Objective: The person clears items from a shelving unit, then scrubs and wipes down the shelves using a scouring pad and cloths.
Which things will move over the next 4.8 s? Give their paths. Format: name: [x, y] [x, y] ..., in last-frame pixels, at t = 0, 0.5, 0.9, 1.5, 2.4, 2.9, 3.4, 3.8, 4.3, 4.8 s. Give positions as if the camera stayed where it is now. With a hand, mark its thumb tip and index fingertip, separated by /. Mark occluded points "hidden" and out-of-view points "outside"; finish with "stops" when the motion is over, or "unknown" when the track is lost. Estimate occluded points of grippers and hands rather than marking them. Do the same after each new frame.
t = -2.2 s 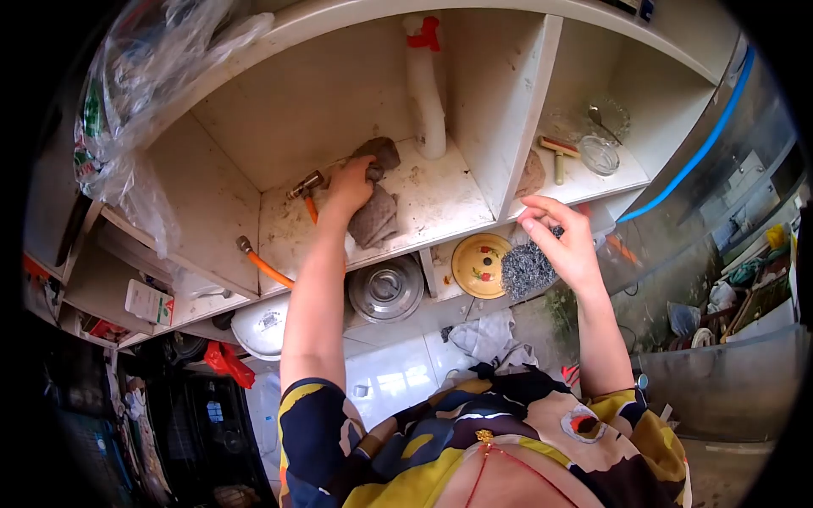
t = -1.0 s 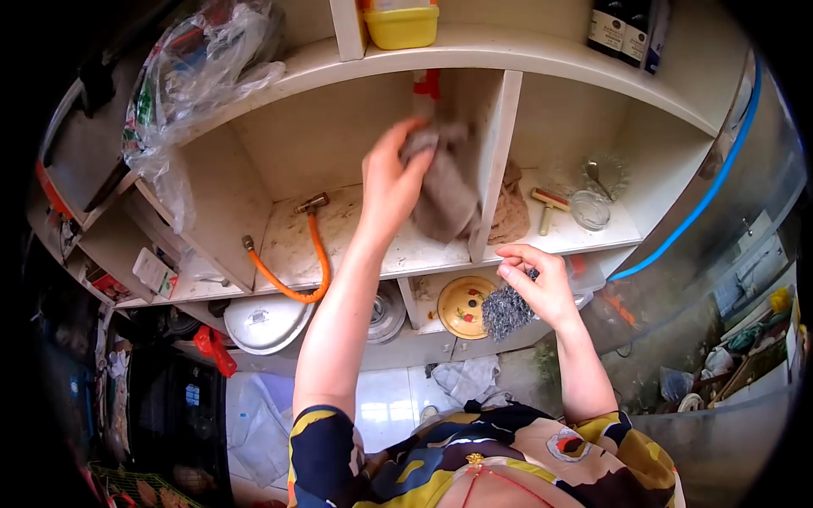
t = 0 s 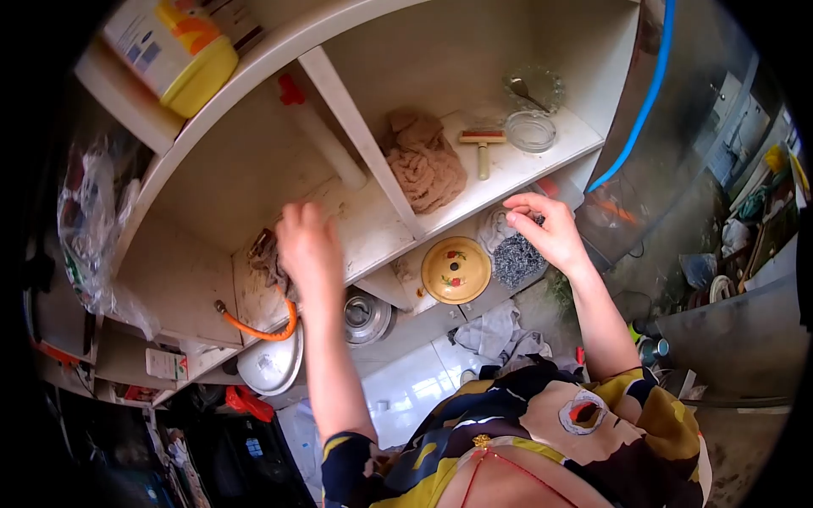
grey cleaning cloth: [266, 257] [284, 257] stops
steel wool scouring pad: [517, 258] [549, 253] [497, 243] [399, 306] [333, 196] [331, 200] [306, 204] [410, 327] hidden outside
beige towel: [423, 161] [427, 148] [453, 146] [318, 250] [316, 119] [348, 176] [359, 199] [342, 191] [359, 187] [356, 191]
white spray bottle with red trigger: [325, 137] [325, 137] [325, 137] [325, 137] [316, 127] [311, 121] [296, 160] [396, 148] hidden outside
left hand: [325, 223]/[319, 208] [434, 186]/[434, 166] [434, 140]/[423, 126] [289, 286]/[266, 258] [323, 132]/[291, 110] [321, 165]/[325, 160] [330, 184]/[315, 176] [330, 183]/[322, 175] [336, 177]/[322, 153] [333, 185]/[320, 160]
right hand: [512, 218]/[509, 204] [547, 213]/[543, 207] [484, 207]/[487, 169] [412, 251]/[394, 221] [328, 156]/[339, 116] [308, 164]/[325, 137] [285, 174]/[297, 161] [325, 216]/[339, 103] unknown

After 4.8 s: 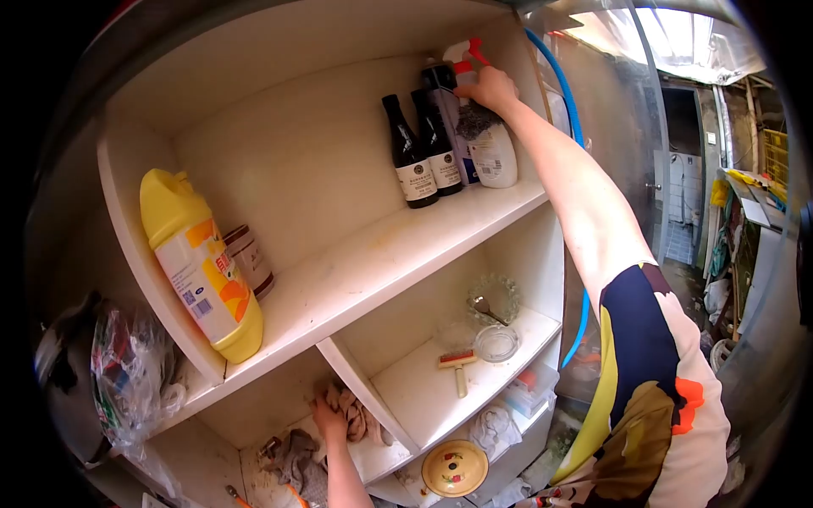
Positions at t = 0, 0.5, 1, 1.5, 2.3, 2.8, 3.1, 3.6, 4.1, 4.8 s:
steel wool scouring pad: [475, 121] [511, 171] [501, 176] [510, 454] [345, 472] [342, 496] [264, 374] [260, 332] [282, 328] [258, 352]
beige towel: [356, 414] [356, 413] [354, 414] [316, 418] [307, 425] [278, 439] [328, 420] [354, 426] stops
yellow detergent jug: [201, 268] [201, 268] [201, 268] [201, 268] [201, 268] [201, 268] [201, 268] [203, 257] [215, 246] [195, 248]
left hand: [336, 408]/[322, 386] [334, 410]/[322, 392] [336, 410]/[321, 391] [260, 410]/[253, 399] [293, 442]/[299, 426] [269, 436]/[271, 413] [298, 421]/[308, 405] [329, 426]/[332, 417] [334, 428]/[336, 419] [332, 431]/[341, 420]
right hand: [457, 94]/[476, 82] [495, 152]/[496, 135] [486, 150]/[501, 138] [468, 428]/[461, 413] [340, 434]/[329, 422] [294, 452]/[279, 421] [206, 326]/[225, 264] [197, 300]/[225, 255] [225, 288]/[256, 258] [213, 318]/[234, 234]

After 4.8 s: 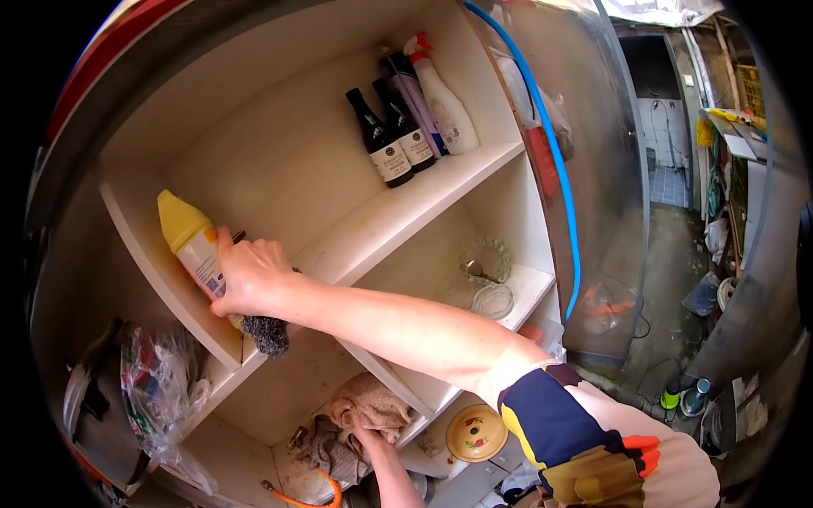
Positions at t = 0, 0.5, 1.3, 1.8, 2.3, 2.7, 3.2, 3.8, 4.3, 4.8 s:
steel wool scouring pad: [267, 334] [301, 286] [350, 217] [339, 226] [454, 130] [455, 143] [457, 154] [375, 192] [355, 160] [446, 412]
beige towel: [372, 405] [373, 405] [377, 403] [379, 403] [373, 407] [372, 409] [373, 406] [376, 404] [380, 406] [327, 414]
white spray bottle with red trigger: [446, 107] [446, 107] [446, 107] [446, 107] [435, 90] [434, 93] [415, 113] [320, 170] [332, 198] [332, 198]
yellow detergent jug: [201, 257] [229, 240] [279, 201] [272, 207] stops
left hand: [351, 409]/[358, 398] [350, 410]/[360, 399] [355, 409]/[354, 403] [357, 410]/[357, 403] [351, 412]/[360, 400] [350, 414]/[357, 403] [354, 412]/[357, 404] [355, 412]/[352, 405] [358, 410]/[358, 403] [305, 424]/[313, 404]
right hand: [225, 311]/[232, 238] [249, 261]/[264, 224] [301, 206]/[305, 184] [299, 212]/[310, 202] [436, 100]/[449, 92] [439, 119]/[451, 106] [422, 133]/[433, 123] [343, 190]/[348, 171] [325, 137]/[330, 131] [424, 377]/[410, 369]

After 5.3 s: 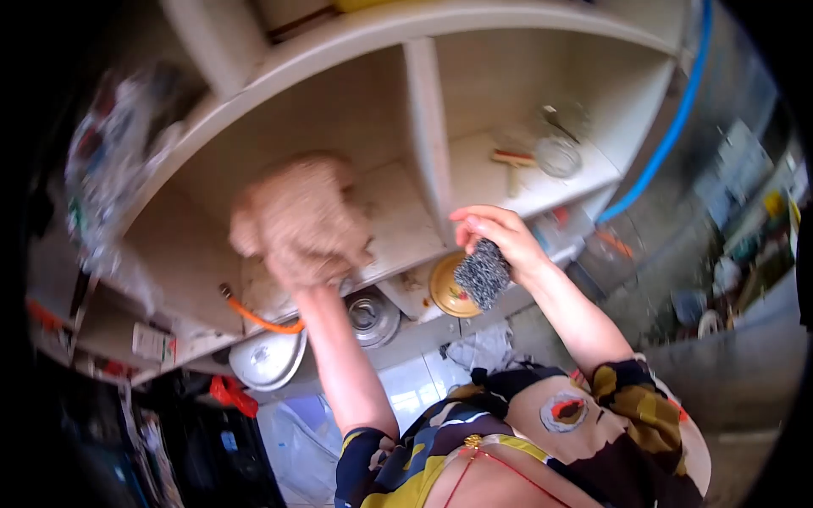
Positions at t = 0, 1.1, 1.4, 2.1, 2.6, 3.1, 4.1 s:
steel wool scouring pad: [483, 273] [508, 282] [492, 219] [463, 230] [412, 226] [367, 186] [367, 186]
beige towel: [302, 222] [495, 201] [469, 179] [486, 184] stops
orange hose with metal fittings: [286, 329] [286, 329] [286, 329] [286, 329] [287, 333] [281, 317] [619, 357]
left hand: [286, 225]/[303, 202] [488, 185]/[473, 174] [498, 207]/[469, 195] [469, 259]/[437, 232] [295, 317]/[271, 321] [272, 309]/[275, 311] [540, 337]/[543, 332]
right hand: [472, 215]/[455, 220] [541, 223]/[524, 210] [509, 176]/[499, 169] [467, 258]/[463, 238] [389, 260]/[384, 236] [336, 297]/[317, 273] [599, 351]/[585, 353]

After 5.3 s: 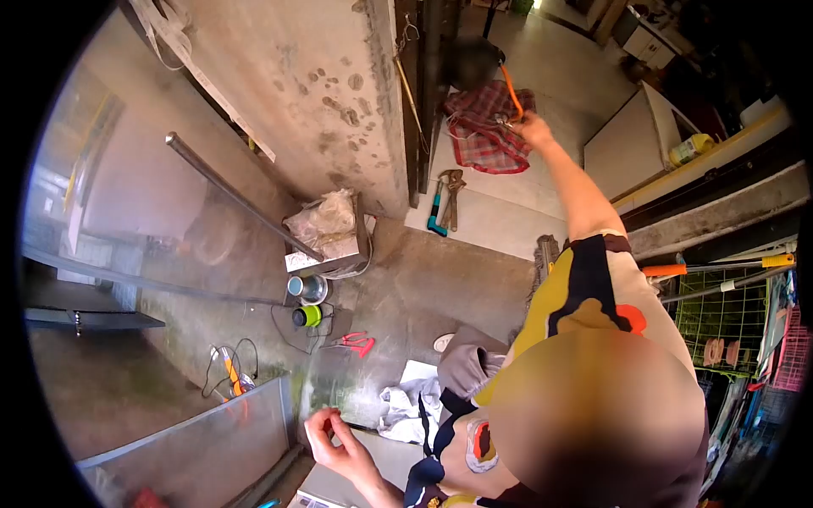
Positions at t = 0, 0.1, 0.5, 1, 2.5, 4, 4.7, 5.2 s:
left hand: [332, 417]/[333, 415] [333, 421]/[334, 419] [335, 482]/[334, 480] outside unknown
right hand: [509, 127]/[521, 116] [494, 161]/[498, 156] [447, 312]/[451, 308] outside outside stops

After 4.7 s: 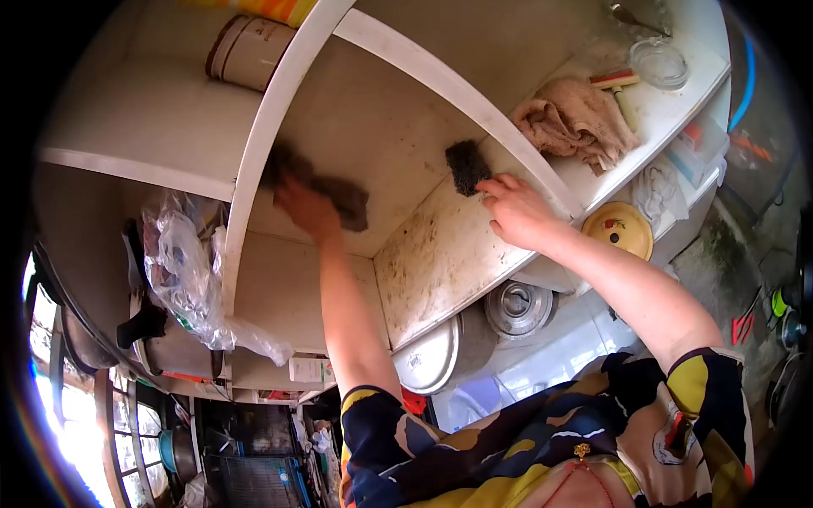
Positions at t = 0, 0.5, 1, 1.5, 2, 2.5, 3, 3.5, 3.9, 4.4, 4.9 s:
grey cleaning cloth: [324, 190] [279, 209] [309, 228] [283, 259] [391, 90] [438, 155] [222, 150] [240, 340] [250, 279] [266, 322] [377, 78]
left hand: [307, 187]/[283, 167] [236, 232]/[222, 214] [311, 179]/[287, 175] [266, 213]/[257, 209] [338, 74]/[334, 70] [363, 99]/[367, 85] [337, 151]/[269, 135] [264, 309]/[238, 318] [277, 269]/[240, 270] [295, 300]/[267, 308] [443, 111]/[422, 65]
right hand: [500, 219]/[492, 207] [497, 219]/[491, 207] [495, 220]/[488, 205] [496, 223]/[490, 206] [494, 224]/[487, 207] [492, 217]/[486, 191] [489, 224]/[483, 203] [495, 223]/[485, 207] [495, 223]/[485, 205] [498, 219]/[483, 206] [585, 239]/[575, 238]

